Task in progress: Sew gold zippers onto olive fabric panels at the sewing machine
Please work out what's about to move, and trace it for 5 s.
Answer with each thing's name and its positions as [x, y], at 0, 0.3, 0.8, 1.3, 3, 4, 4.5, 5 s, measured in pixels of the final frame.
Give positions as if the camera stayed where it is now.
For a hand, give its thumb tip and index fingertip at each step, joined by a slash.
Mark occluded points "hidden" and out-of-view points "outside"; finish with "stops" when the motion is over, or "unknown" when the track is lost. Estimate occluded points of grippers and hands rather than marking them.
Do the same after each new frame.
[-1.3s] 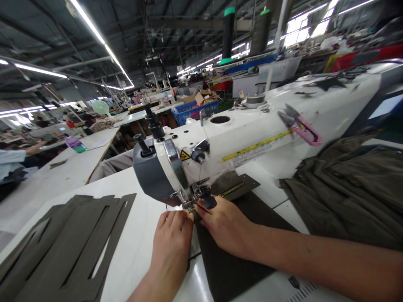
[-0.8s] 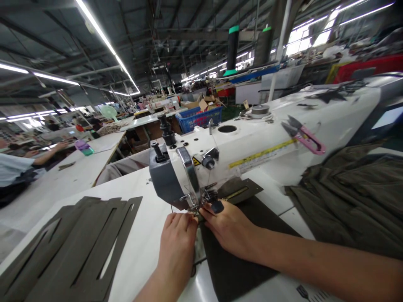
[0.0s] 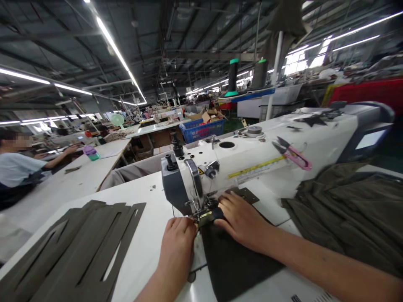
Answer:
olive fabric panel with gold zipper and facing: [233, 245] [230, 260] [224, 281] [225, 274] [247, 277] [246, 282] [247, 283] [243, 273]
left hand: [193, 229]/[199, 230] [193, 262]/[203, 257] [198, 250]/[210, 247] [207, 263]/[223, 252] [202, 260]/[213, 246] [194, 255]/[202, 235] [201, 250]/[209, 240] [196, 247]/[207, 237]
right hand: [219, 223]/[215, 210] [266, 296]/[243, 272] [243, 277]/outside [247, 271]/[250, 290] [239, 228]/[234, 225] [215, 236]/[204, 223] [215, 244]/[204, 226] [212, 236]/[202, 223]

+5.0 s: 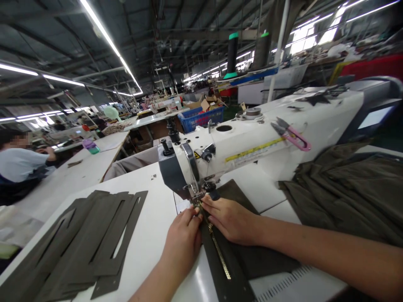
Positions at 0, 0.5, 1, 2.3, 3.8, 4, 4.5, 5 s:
olive fabric panel with gold zipper and facing: [238, 247] [236, 233] [233, 243] [221, 217] [223, 206] [226, 208] [223, 201] [223, 198]
left hand: [195, 228]/[204, 219] [201, 240]/[210, 231] [202, 243]/[212, 235] [195, 218]/[203, 213] [202, 239]/[209, 233] [202, 243]/[210, 234] [200, 224]/[207, 220] [194, 224]/[201, 218]
right hand: [209, 218]/[200, 207] [224, 277]/[214, 253] [217, 238]/[205, 227] [206, 210]/[197, 207] [216, 236]/[207, 233] [221, 240]/[207, 233] [213, 224]/[201, 219] [206, 222]/[200, 213]

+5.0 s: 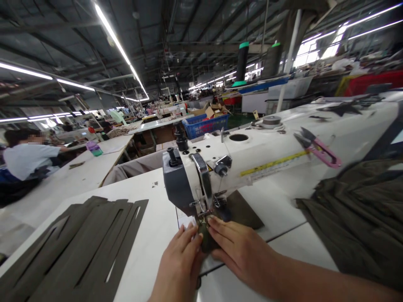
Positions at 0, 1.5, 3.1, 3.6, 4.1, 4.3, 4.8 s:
olive fabric panel with gold zipper and facing: [233, 214] [231, 207] [245, 231] [262, 247] [258, 260] [249, 269] [252, 274]
left hand: [200, 245]/[208, 236] [201, 229]/[205, 232] [188, 234]/[214, 252] [260, 282]/[267, 263] [198, 243]/[204, 232] [200, 234]/[206, 232] [200, 233]/[207, 234]
right hand: [213, 242]/[206, 230] [213, 226]/[207, 227] unknown

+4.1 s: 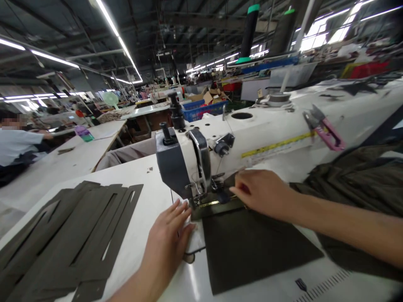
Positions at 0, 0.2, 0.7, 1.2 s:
olive fabric panel with gold zipper and facing: [249, 239] [240, 247] [243, 252] [238, 242]
left hand: [192, 225]/[198, 215] [194, 217]/[200, 215] [194, 217]/[201, 217] [193, 213]/[200, 215]

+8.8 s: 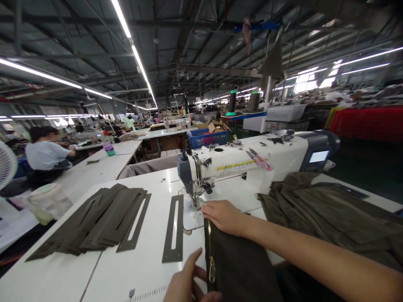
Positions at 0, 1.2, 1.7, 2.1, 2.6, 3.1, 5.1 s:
olive fabric panel with gold zipper: [238, 262] [235, 233] [229, 223] [226, 231] [228, 236] [230, 241] [230, 227]
slotted olive facing strip: [174, 227] [174, 227] [174, 227] [174, 227] [176, 239] [175, 269] [166, 250]
left hand: [216, 286]/[204, 243] [218, 263]/[206, 212] [218, 263]/[206, 214] [216, 264]/[203, 214] [192, 263]/[185, 212] [176, 279]/[184, 248] unknown
right hand: [205, 216]/[205, 218] [227, 192]/[230, 191] [214, 242]/[210, 243] [212, 230]/[203, 212] [215, 240]/[203, 219] [214, 239]/[204, 217] [205, 231]/[201, 209]

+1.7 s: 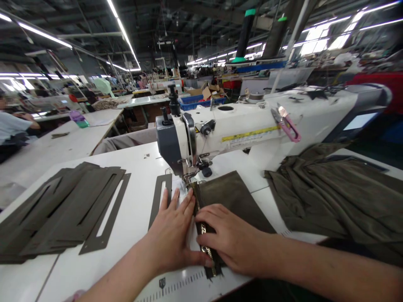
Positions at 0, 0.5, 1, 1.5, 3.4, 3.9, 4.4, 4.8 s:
olive fabric panel with gold zipper: [230, 214] [224, 224] [228, 230] [230, 236] [229, 216] [228, 217] [227, 228] [226, 215]
slotted olive facing strip: [160, 200] [160, 200] [164, 217] [165, 243] [154, 229] [168, 240] [197, 233] [203, 225]
left hand: [215, 269]/[199, 200] [212, 272]/[195, 201] [179, 270]/[168, 204] [159, 285]/[168, 252] unknown
right hand: [209, 243]/[205, 242] [206, 220]/[194, 198] [210, 234]/[195, 210] [209, 234]/[196, 206] [197, 225]/[191, 197] [204, 223]/[195, 197] [209, 230]/[190, 207] [208, 213]/[191, 195]

